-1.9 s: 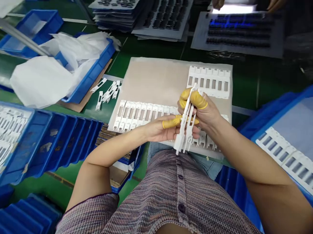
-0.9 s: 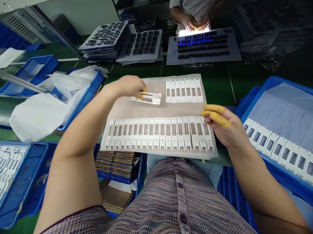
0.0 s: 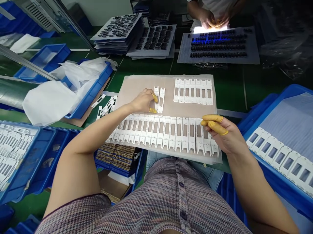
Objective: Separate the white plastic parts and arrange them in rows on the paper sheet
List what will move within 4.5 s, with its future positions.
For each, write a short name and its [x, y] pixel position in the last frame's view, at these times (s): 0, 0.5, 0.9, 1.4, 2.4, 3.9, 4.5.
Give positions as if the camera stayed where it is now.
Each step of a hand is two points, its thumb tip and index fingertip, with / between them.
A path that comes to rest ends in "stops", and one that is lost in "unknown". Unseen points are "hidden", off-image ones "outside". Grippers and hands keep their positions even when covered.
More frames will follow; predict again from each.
pair of white slotted plastic parts: [159, 99] [159, 100] [158, 98] [170, 89] stops
pair of white slotted plastic parts: [264, 144] [264, 144] [264, 144] [264, 144] [264, 144] [242, 148] [195, 135]
single white slotted plastic part: [254, 138] [254, 138] [254, 138] [254, 138] [254, 138] [228, 143] [183, 139]
left hand: [156, 113]/[155, 104] [157, 114]/[159, 105] [157, 110]/[159, 104] [168, 100]/[169, 96] [171, 100]/[171, 92] [281, 182]/[264, 151] [203, 147]/[209, 139]
right hand: [207, 121]/[204, 119] [200, 122]/[197, 119] [205, 124]/[202, 121] [219, 129]/[215, 124] [253, 128]/[252, 124] [258, 117]/[272, 129] [197, 129]/[195, 125]

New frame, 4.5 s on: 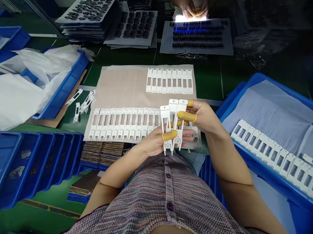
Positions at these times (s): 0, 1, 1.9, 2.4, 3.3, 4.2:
pair of white slotted plastic parts: [177, 124] [171, 126] [165, 128] [186, 128] [160, 126] [160, 125]
single white slotted plastic part: [166, 128] [151, 118] [140, 118] [65, 99] hidden hidden
left hand: [180, 132]/[187, 125] [169, 126]/[164, 129] [156, 124]/[152, 127] [78, 100]/[69, 102] [163, 129]/[176, 126] [150, 111]/[175, 122]
right hand: [175, 116]/[174, 113] [163, 113]/[173, 116] [165, 111]/[168, 120] [176, 109]/[173, 112] [161, 108]/[161, 110] [155, 108]/[162, 110]

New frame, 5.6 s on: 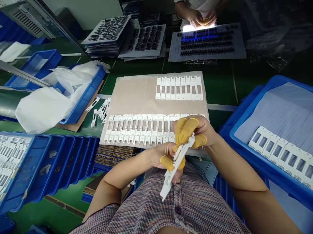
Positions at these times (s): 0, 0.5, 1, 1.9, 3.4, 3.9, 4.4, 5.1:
pair of white slotted plastic parts: [177, 165] [137, 96] [139, 92] [144, 87] [152, 88] stops
bunch of three white slotted plastic parts: [265, 142] [265, 142] [265, 142] [265, 142] [265, 142] [266, 144] [271, 145] [231, 138]
left hand: [169, 164]/[174, 169] [130, 92]/[130, 93] unknown
right hand: [191, 151]/[183, 141] [215, 116]/[209, 110] [215, 120]/[216, 116] [214, 118]/[216, 116] [276, 143]/[277, 143] [266, 130]/[268, 132] [263, 120]/[280, 130] [211, 105]/[227, 104]

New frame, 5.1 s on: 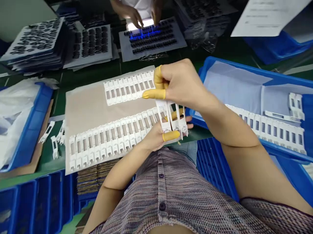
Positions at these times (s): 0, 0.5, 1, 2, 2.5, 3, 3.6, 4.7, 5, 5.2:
bunch of three white slotted plastic parts: [172, 119] [143, 123] [138, 120] [132, 123] [131, 123] [130, 129] [108, 139] [84, 101] [87, 103] [89, 104]
left hand: [181, 131]/[185, 114] [151, 132]/[158, 120] [152, 133]/[152, 119] [141, 143]/[147, 127] [145, 137]/[145, 134] [134, 137]/[134, 139] [108, 122]/[115, 120] [72, 101]/[79, 92] [92, 115]/[85, 99] [98, 115]/[92, 100]
right hand: [138, 97]/[163, 91] [119, 96]/[138, 98] [122, 86]/[130, 93] [132, 122]/[137, 119] [132, 125]/[138, 120] [123, 137]/[121, 123] [128, 145]/[109, 138] [97, 109]/[97, 111] [102, 111]/[97, 104] [105, 110]/[103, 105]

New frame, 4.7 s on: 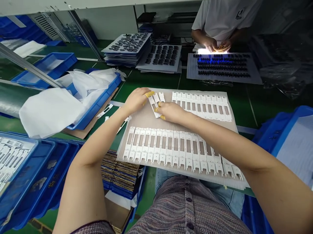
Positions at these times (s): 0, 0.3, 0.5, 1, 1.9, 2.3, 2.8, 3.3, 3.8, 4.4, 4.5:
bunch of three white slotted plastic parts: [157, 103] [157, 106] [158, 107] [159, 105] [166, 101] stops
left hand: [146, 99]/[154, 94] [155, 117]/[155, 102] [157, 118]/[158, 104] [158, 117]/[158, 112] [162, 113]/[163, 108] [165, 113]/[168, 107] [164, 112]/[167, 107] [165, 112]/[168, 108] [165, 113]/[168, 109] stops
right hand: [163, 114]/[160, 115] [164, 117]/[161, 109] [165, 117]/[164, 111] [167, 115]/[166, 110] [180, 118]/[177, 111] [223, 135]/[217, 127] [257, 148]/[253, 139] [259, 149]/[255, 141] [257, 149]/[253, 142] [258, 150]/[252, 142] [260, 150]/[253, 143]

